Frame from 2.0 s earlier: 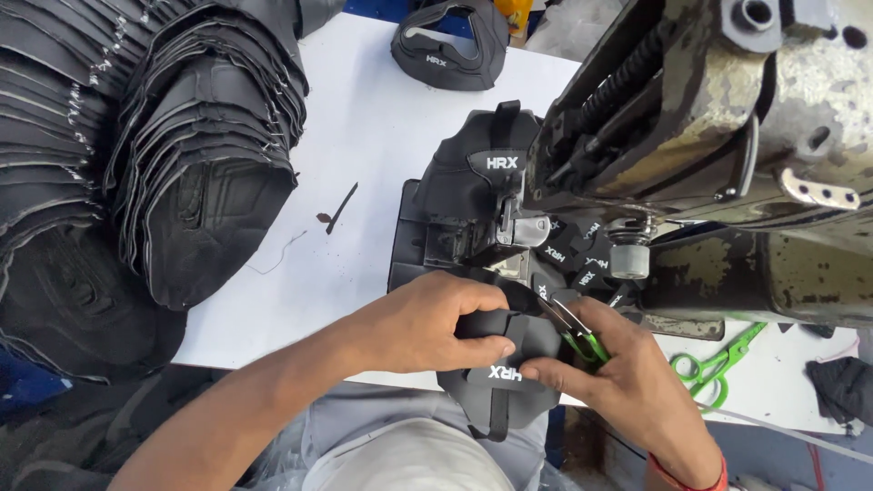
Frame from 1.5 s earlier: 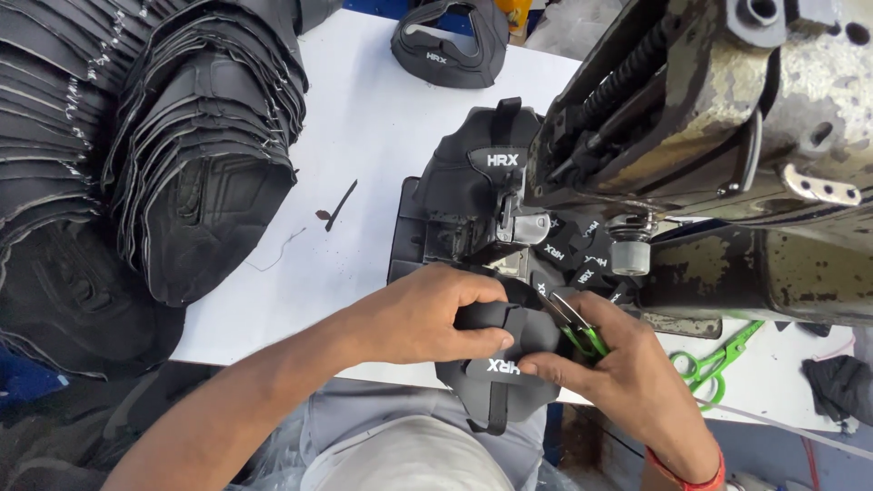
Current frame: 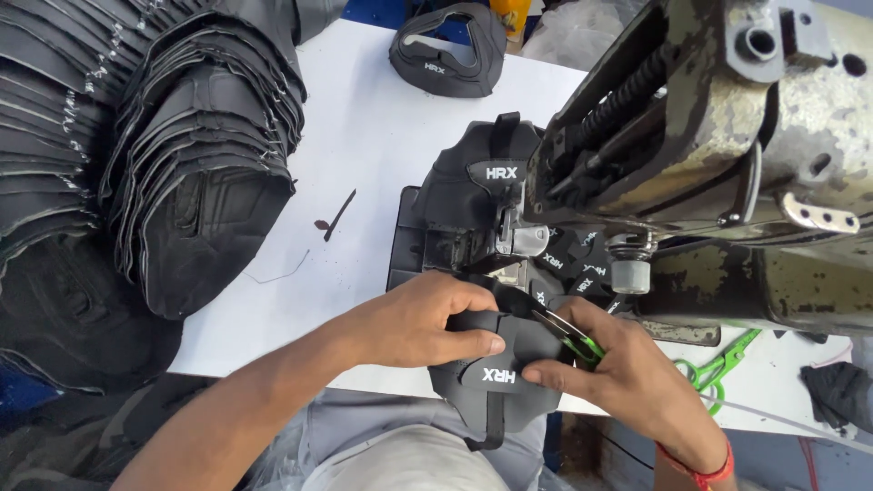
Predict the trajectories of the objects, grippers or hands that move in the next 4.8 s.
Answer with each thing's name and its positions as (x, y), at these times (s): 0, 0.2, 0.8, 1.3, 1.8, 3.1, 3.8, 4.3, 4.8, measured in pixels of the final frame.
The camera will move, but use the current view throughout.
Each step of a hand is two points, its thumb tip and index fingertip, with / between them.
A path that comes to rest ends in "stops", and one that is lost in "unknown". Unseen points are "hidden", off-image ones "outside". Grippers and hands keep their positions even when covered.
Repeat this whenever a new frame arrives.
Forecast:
black shoe upper with HRX logo: (494, 363) (495, 351) (499, 284) (501, 268) (508, 256) (507, 250) (498, 233) (498, 207) (510, 203)
green thread snips: (577, 341) (577, 332) (581, 273) hidden hidden hidden hidden hidden hidden
left hand: (496, 348)/(488, 340) (496, 335)/(486, 331) (496, 264)/(485, 275) (495, 250)/(500, 248) (494, 247)/(496, 244) (494, 245)/(480, 199) (494, 226)/(494, 185) (492, 219)/(462, 181) (490, 204)/(481, 158)
right hand: (528, 374)/(545, 325) (521, 363)/(549, 323) (527, 295)/(547, 248) (528, 271)/(554, 272) (533, 258)/(550, 245) (538, 249)/(539, 244) (557, 238)/(548, 224) (575, 205)/(560, 181) (583, 233)/(587, 213)

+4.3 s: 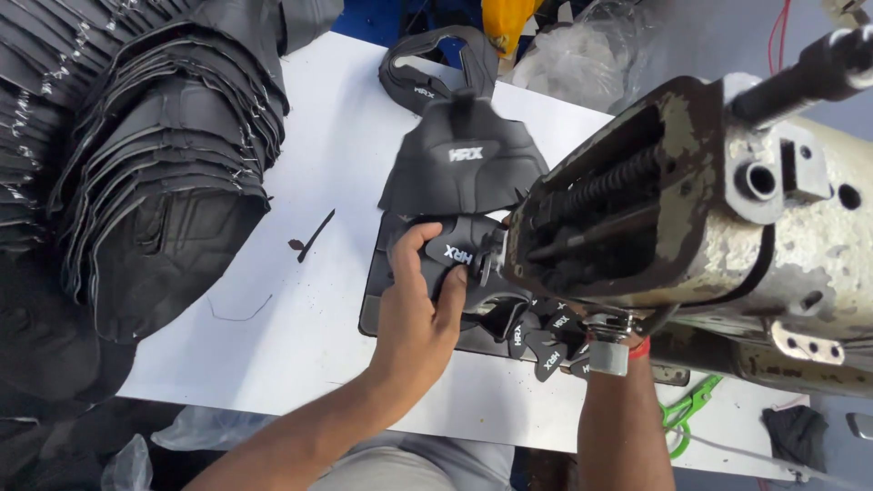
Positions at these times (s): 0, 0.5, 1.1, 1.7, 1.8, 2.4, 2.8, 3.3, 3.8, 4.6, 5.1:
black shoe upper with HRX logo: (464, 276) (477, 272) (448, 320) (448, 320) (448, 320) (448, 320) (462, 316) (447, 317) (454, 318) (450, 329) (458, 319)
black shoe upper with HRX logo: (461, 161) (461, 161) (400, 241) (372, 216) (368, 181) (440, 65) (438, 61) hidden hidden hidden hidden
green thread snips: hidden hidden hidden (532, 376) (505, 362) (451, 322) (555, 338) (555, 361) (577, 346) (538, 322) (539, 317)
left hand: (461, 274)/(434, 231) (460, 258)/(455, 210) (413, 298)/(406, 307) (358, 264)/(337, 247) (354, 264)/(335, 252) (344, 139)/(323, 60) (441, 347)/(465, 260) (462, 303)/(456, 264) (457, 310)/(454, 265) (454, 290)/(452, 266) (449, 310)/(455, 264)
right hand: (547, 262)/(535, 237) (555, 279)/(561, 260) (581, 297)/(591, 278) (504, 376)/(542, 347) (459, 348)/(507, 326) (414, 301)/(459, 295) (527, 335)/(524, 319) (519, 343)/(535, 327) (534, 323)/(525, 314) (493, 322)/(493, 319) (495, 314)/(495, 309)

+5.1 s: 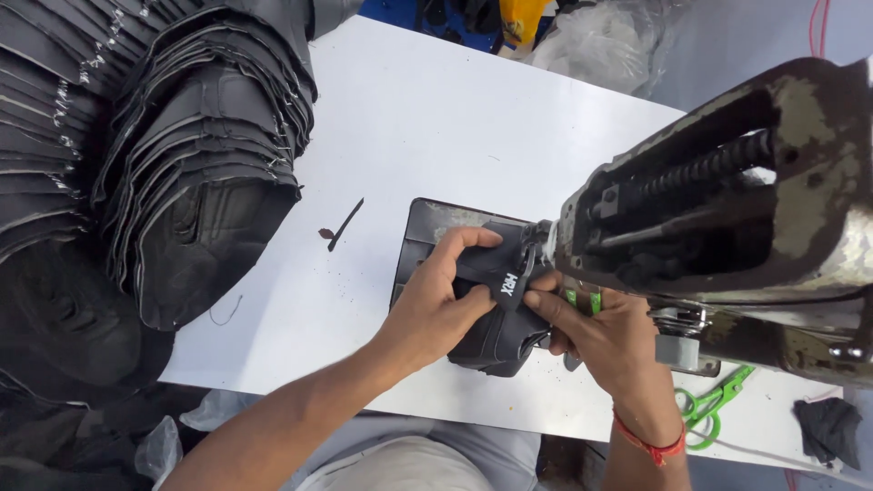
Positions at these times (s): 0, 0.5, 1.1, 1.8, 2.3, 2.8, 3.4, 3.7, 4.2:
black shoe upper with HRX logo: (499, 300) (499, 299) (505, 301) (507, 298) (501, 296) (495, 294) (504, 287) (504, 277) (501, 270)
green thread snips: (582, 299) (579, 296) (604, 315) (610, 330) (603, 308) (594, 311) (598, 297) (591, 317) (578, 356)
left hand: (492, 291)/(496, 244) (508, 289)/(493, 242) (510, 291)/(494, 242) (513, 288)/(491, 241) (499, 287)/(479, 231) (499, 283)/(472, 293) (501, 269)/(499, 260) (503, 253)/(500, 239) (501, 276)/(507, 244)
right hand: (536, 295)/(534, 291) (533, 293)/(533, 288) (561, 302)/(562, 293) (580, 289)/(565, 310) (550, 297)/(555, 323) (541, 299)/(544, 319) (548, 285)/(545, 294) (561, 270)/(548, 266) (536, 337)/(554, 302)

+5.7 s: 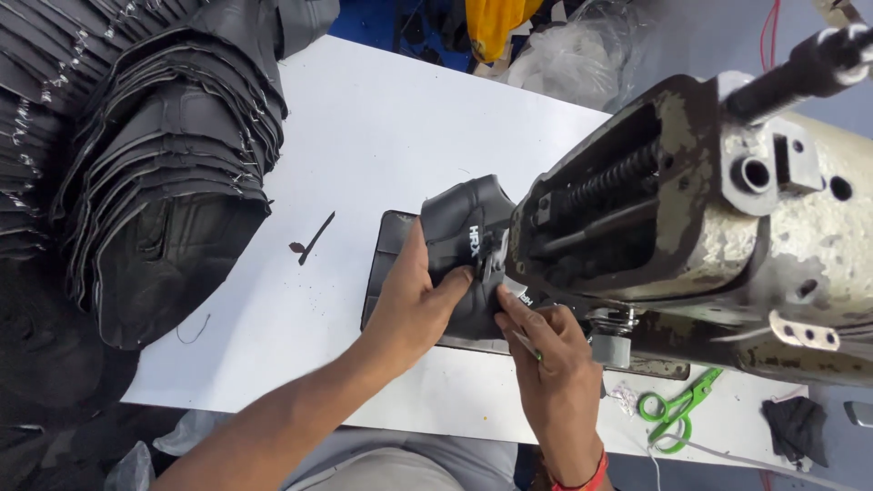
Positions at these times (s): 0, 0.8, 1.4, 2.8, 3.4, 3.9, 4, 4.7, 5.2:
black shoe upper with HRX logo: (467, 254) (465, 260) (465, 284) (474, 279) (471, 244) (484, 220) (465, 222) stops
black shoe upper: (175, 265) (175, 265) (175, 265) (175, 265) (175, 265) (175, 265) (175, 265) (175, 265) (136, 317)
green thread snips: (529, 346) (502, 363) (485, 373) hidden hidden hidden hidden hidden hidden
left hand: (471, 271)/(458, 217) (453, 271)/(436, 307) (463, 248)/(469, 212) (476, 253)/(505, 222) (502, 228)/(543, 205) (506, 142)/(517, 141) (484, 143)/(497, 133) (167, 312)/(76, 286) (65, 304)/(40, 297)
right hand: (509, 329)/(507, 286) (524, 340)/(532, 301) (492, 342)/(484, 305) (533, 301)/(522, 279) (536, 310)/(525, 275) (512, 351)/(511, 328) (500, 380)/(493, 357) (593, 312)/(600, 295) (598, 291)/(600, 278)

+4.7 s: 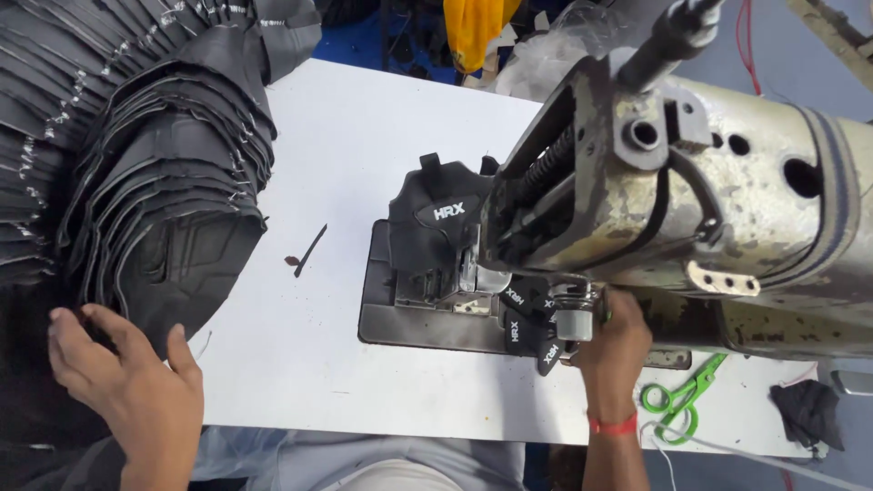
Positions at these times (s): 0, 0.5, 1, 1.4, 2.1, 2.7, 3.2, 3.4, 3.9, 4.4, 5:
black shoe upper: (184, 273) (142, 325) (350, 319) (468, 417) (485, 402) (472, 378) (474, 378) (476, 376) (472, 387) (450, 396) (451, 394)
green thread snips: hidden hidden (603, 356) (616, 411) outside (544, 459) (544, 454) (544, 452) (564, 438) (531, 377) (530, 372)
black HRX patch with strap: hidden hidden (548, 332) (574, 417) (507, 474) (469, 432) (467, 426) (468, 426) (460, 422) (449, 414) (452, 414)
left hand: (175, 332)/(90, 311) (81, 327)/(59, 322) (406, 400)/(387, 350) (409, 465)/(422, 412) (463, 416)/(459, 379) (455, 402)/(458, 377) (466, 414)/(461, 384) (471, 414)/(464, 381) (458, 398)/(457, 372) (443, 396)/(444, 374) (444, 402)/(445, 373)
right hand: (583, 304)/(588, 287) (586, 284)/(587, 271) (567, 343)/(568, 339) (575, 417)/(574, 412) (543, 453)/(549, 447) (493, 433)/(509, 433) (490, 432)/(501, 428) (491, 432)/(501, 433) (510, 414)/(523, 407) (468, 396)/(495, 358) (466, 390)/(498, 359)

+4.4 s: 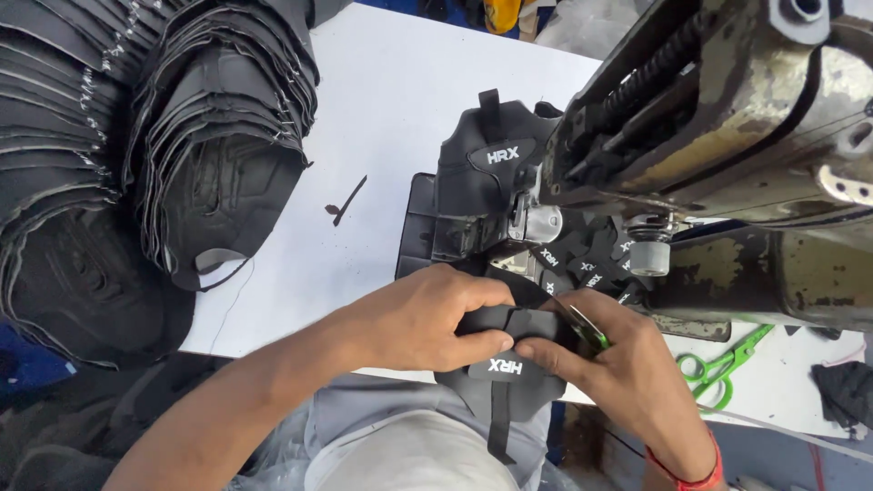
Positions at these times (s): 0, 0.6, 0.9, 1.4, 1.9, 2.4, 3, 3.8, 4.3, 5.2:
black shoe upper: (505, 348) (505, 347) (506, 347) (506, 345) (503, 342) (501, 324) (509, 271) (508, 255) (512, 255) (494, 247)
green thread snips: (589, 331) (588, 327) (587, 325) (588, 324) (590, 331) (589, 319) hidden hidden hidden (578, 263)
black HRX patch with strap: (505, 366) (507, 366) (506, 365) (507, 364) (499, 360) (498, 338) (507, 276) (508, 253) (510, 248) (493, 221)
left hand: (503, 345)/(500, 325) (504, 352)/(500, 325) (504, 355)/(498, 328) (508, 341)/(502, 322) (500, 333)/(496, 313) (499, 311)/(487, 301) (506, 245)/(501, 247) (497, 238)/(502, 229) (496, 255)/(482, 205) (494, 231)/(497, 180)
right hand: (524, 348)/(548, 314) (521, 343)/(551, 315) (521, 342)/(552, 320) (522, 341)/(555, 319) (529, 352)/(555, 315) (527, 337)/(555, 290) (537, 272)/(548, 239) (540, 246)/(546, 228) (544, 247)/(551, 233) (527, 248)/(541, 232)

